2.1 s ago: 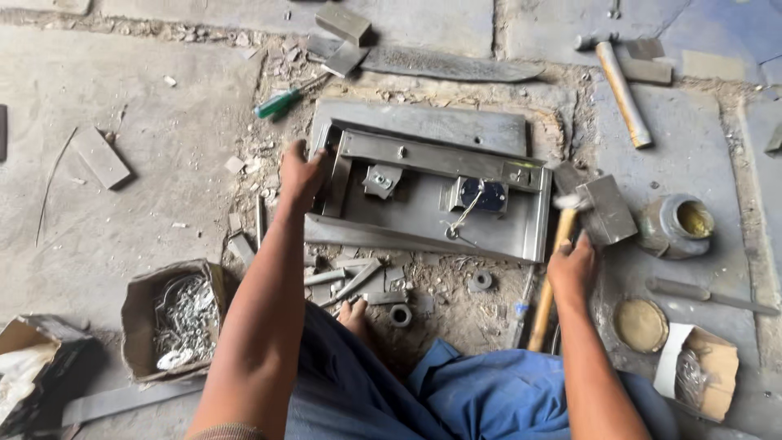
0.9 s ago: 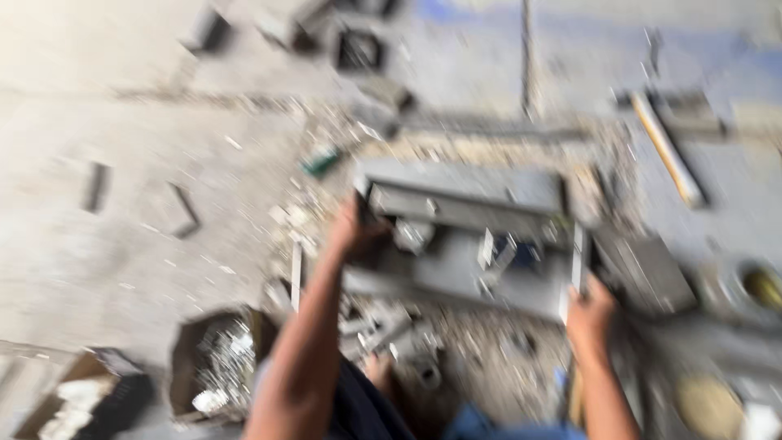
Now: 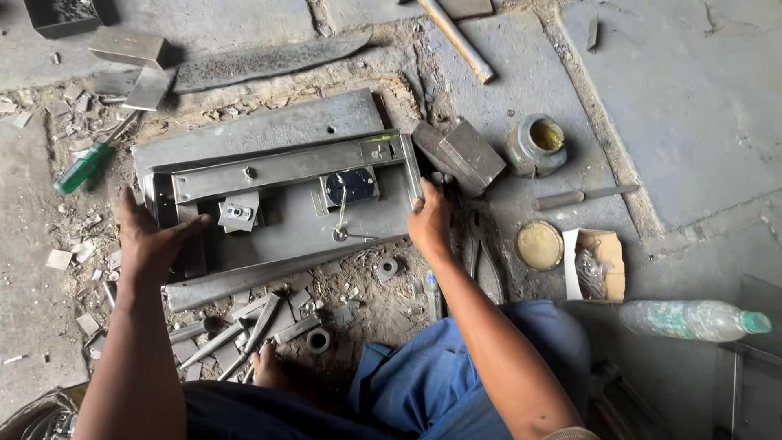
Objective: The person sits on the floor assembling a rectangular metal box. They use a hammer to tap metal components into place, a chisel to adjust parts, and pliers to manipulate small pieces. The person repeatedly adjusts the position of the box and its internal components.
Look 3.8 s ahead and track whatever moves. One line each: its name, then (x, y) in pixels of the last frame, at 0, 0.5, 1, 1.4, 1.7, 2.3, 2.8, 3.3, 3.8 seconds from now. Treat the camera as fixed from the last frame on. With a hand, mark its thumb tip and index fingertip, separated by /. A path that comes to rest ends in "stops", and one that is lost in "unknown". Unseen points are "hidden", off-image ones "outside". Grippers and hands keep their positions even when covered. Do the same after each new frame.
rectangular metal lock box: (287, 205) (287, 205) (284, 206) (284, 206) (283, 203) (270, 213) stops
bunch of keys on a ring: (342, 224) (342, 224) (342, 224) (342, 224) (342, 224) (344, 221) (356, 220) (350, 221) (340, 207)
left hand: (198, 222)/(120, 185) (198, 217)/(118, 185) (200, 216)/(109, 179) (193, 220)/(124, 185) (187, 221)/(114, 176) (242, 202)/(208, 161) (299, 217)/(309, 215) (332, 228)/(321, 225) (333, 217)/(326, 217)
right hand: (423, 205)/(423, 180) (422, 210)/(425, 180) (421, 207)/(423, 180) (422, 204)/(426, 178) (423, 204)/(427, 175) (350, 182)/(364, 178) (377, 176)/(393, 177) (372, 174)/(394, 175) (347, 168)/(367, 174)

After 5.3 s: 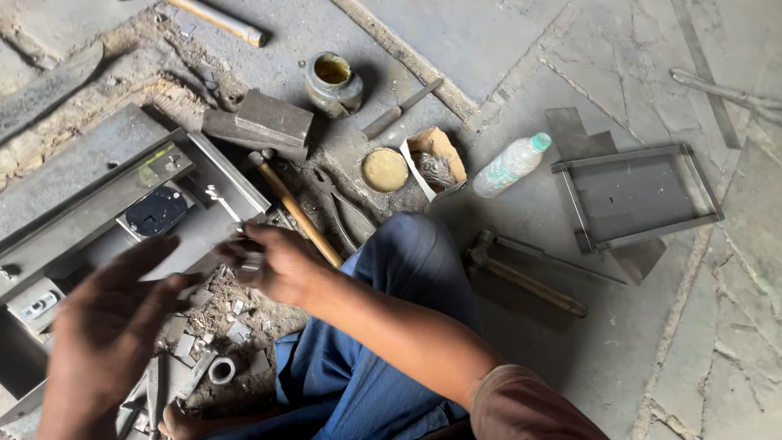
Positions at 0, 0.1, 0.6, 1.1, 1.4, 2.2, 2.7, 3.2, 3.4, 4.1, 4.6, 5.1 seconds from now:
rectangular metal lock box: (104, 257) (104, 257) (104, 257) (104, 257) (104, 257) (2, 203) (62, 168) (51, 191) (3, 238) (40, 268) stops
ball-peen hammer with long yellow wooden handle: (297, 213) (297, 213) (297, 213) (297, 213) (297, 213) (297, 213) (297, 213) (297, 213) (297, 213) (297, 213) (319, 214) (285, 104)
bunch of keys on a ring: (238, 230) (278, 240) (456, 157) hidden hidden hidden hidden hidden hidden hidden hidden hidden
short flat steel chisel: (195, 376) (195, 376) (195, 376) (195, 376) (195, 376) (195, 376) (195, 376) (195, 376) (195, 376) (195, 376) (177, 377) outside
left hand: (173, 287)/(160, 247) (145, 288)/(131, 261) (131, 313)/(123, 316) (190, 311)/(181, 301) (224, 306)/(213, 304) (162, 266)/(176, 278) (136, 284)/(154, 277) (74, 297)/(99, 299) outside/(18, 309) (175, 346)/(181, 344) (202, 359)/(199, 352) (87, 234)/(95, 226)
right hand: (247, 222)/(238, 232) (275, 216)/(269, 221) (445, 137)/(445, 137) (370, 139)/(365, 117) (222, 246)/(210, 214) (55, 159)/(112, 166) (89, 130)/(129, 145) (27, 200)/(63, 171) (67, 259)/(80, 231) (202, 219)/(198, 202) (298, 196)/(314, 182) (286, 120)/(290, 93)

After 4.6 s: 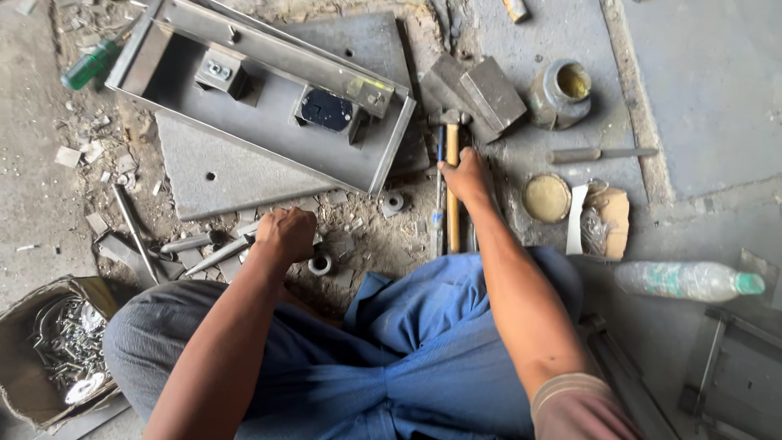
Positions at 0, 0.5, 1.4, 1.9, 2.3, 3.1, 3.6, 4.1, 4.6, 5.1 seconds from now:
rectangular metal lock box: (263, 95) (263, 95) (263, 95) (263, 95) (263, 95) (263, 95) (263, 95) (263, 95) (290, 88) (276, 77)
ball-peen hammer with long yellow wooden handle: (453, 186) (576, 85) (464, 123) (416, 101) (411, 106) (357, 45) (438, 259) (439, 309) (446, 305) (422, 280)
short flat steel chisel: (305, 240) (303, 75) (355, 77) (357, 80) (317, 69) (323, 74) (297, 59) (310, 233) (293, 237) (293, 237)
left hand: (304, 238)/(303, 231) (331, 91)/(329, 88) (385, 94)/(369, 97) (385, 99)/(380, 81) (354, 80)/(345, 76) (365, 84)/(356, 83) (344, 62)/(335, 71) (318, 235)/(319, 232) (311, 166)/(293, 138) (333, 133)/(315, 129)
right hand: (443, 160)/(462, 157) (548, 97)/(567, 77) (461, 139)/(484, 92) (431, 129)/(434, 76) (433, 136)/(435, 83) (404, 81)/(392, 26) (429, 244)/(440, 199) (419, 287)/(420, 252) (415, 276)/(425, 249) (398, 253)/(409, 229)

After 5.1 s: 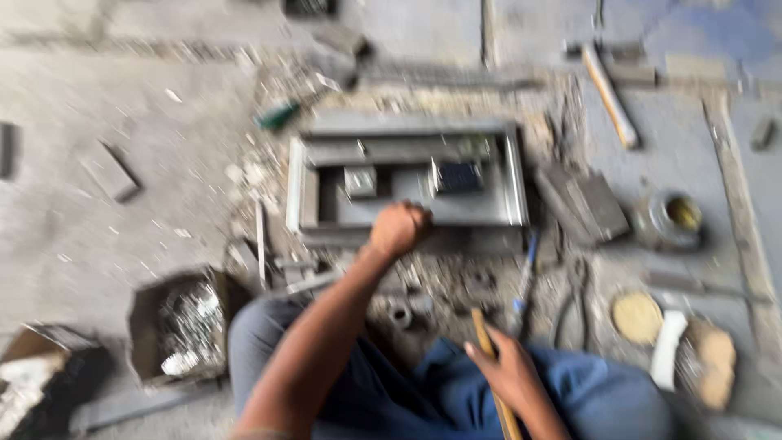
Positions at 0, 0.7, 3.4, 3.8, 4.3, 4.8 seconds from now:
rectangular metal lock box: (407, 181) (423, 204) (439, 148) (439, 172) (439, 189) (438, 190)
ball-peen hammer with long yellow wooden handle: (495, 373) (483, 398) stops
small steel ring bushing: (481, 281) (481, 281) (527, 260) (441, 260) (433, 257) (433, 257)
left hand: (438, 230)/(424, 223) (462, 266)/(453, 250) (394, 229)/(398, 232) (400, 225)/(407, 235) (406, 247)/(411, 255) (400, 246)/(404, 253)
right hand: (470, 347)/(484, 328) (499, 309)/(522, 269) (513, 256)/(524, 251) (439, 268)/(445, 254) (456, 255)/(453, 258) (454, 268)/(453, 273)

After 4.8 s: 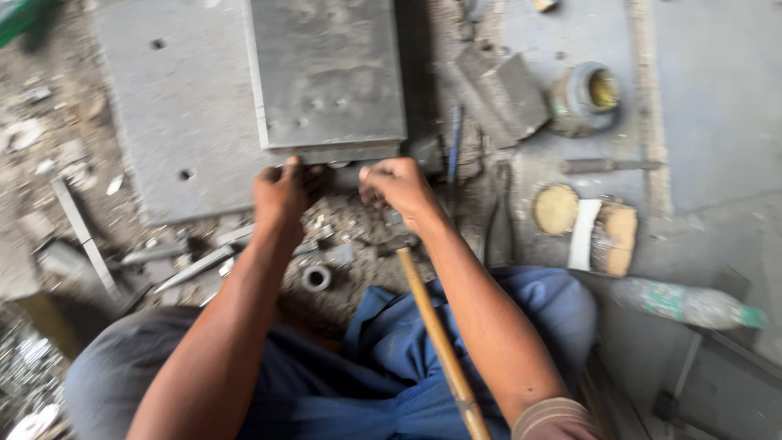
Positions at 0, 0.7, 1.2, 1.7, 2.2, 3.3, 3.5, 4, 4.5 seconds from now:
rectangular metal lock box: (328, 67) (311, 17) (309, 33) (320, 45) (336, 60) (333, 85) stops
ball-peen hammer with long yellow wooden handle: (440, 336) (440, 336) (440, 336) (440, 336) (440, 336) (440, 336) (440, 336) (440, 336) (437, 357)
small steel ring bushing: (341, 165) (341, 165) (341, 165) (361, 163) (351, 150) (351, 150) (351, 150) hidden hidden
rectangular steel block: (516, 97) (486, 118) (356, 151) (368, 180) stops
long steel punch rod: (86, 238) (86, 238) (86, 238) (86, 238) (86, 238) (86, 238) (85, 223) (83, 196) outside
left hand: (292, 157)/(299, 165) (278, 114)/(297, 130) (281, 115)/(303, 127) (296, 132)/(314, 143) (311, 142)/(319, 153) (265, 163)/(239, 168) (72, 145)/(45, 140) (87, 211)/(68, 221) (178, 70)/(167, 60)
right hand: (369, 175)/(369, 181) (470, 140)/(519, 109) (343, 186)/(358, 157) (349, 170)/(360, 158) (407, 135)/(403, 139) (422, 144)/(417, 152) (449, 193)/(440, 190) (404, 247)/(406, 228) (397, 297)/(412, 248)

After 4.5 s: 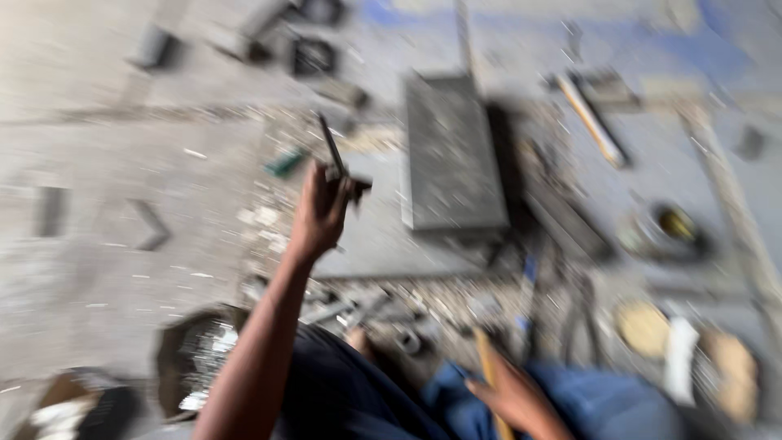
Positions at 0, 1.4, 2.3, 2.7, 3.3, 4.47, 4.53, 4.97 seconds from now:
rectangular metal lock box: (455, 156) (455, 156) (455, 156) (455, 156) (455, 156) (455, 156) (455, 156) (447, 127)
ball-peen hammer with long yellow wooden handle: (495, 394) (517, 277) (713, 294) outside (620, 262) (514, 394) (514, 394) hidden
long steel punch rod: (335, 153) (454, 207) (470, 218) (469, 220) (462, 220) (449, 279) (452, 293) (419, 287)
left hand: (349, 184)/(344, 180) (455, 226)/(444, 226) (454, 230)/(454, 236) (456, 231)/(455, 236) (455, 229)/(451, 233) (449, 281)/(443, 282) (453, 298)/(453, 289) (443, 212)/(413, 163)
right hand: (473, 383)/(489, 338) (568, 350)/(590, 279) (647, 308)/(650, 280) (713, 281)/(701, 266) (648, 277)/(655, 250) (505, 261)/(502, 257) (506, 238)/(500, 237) (497, 191)/(507, 185)

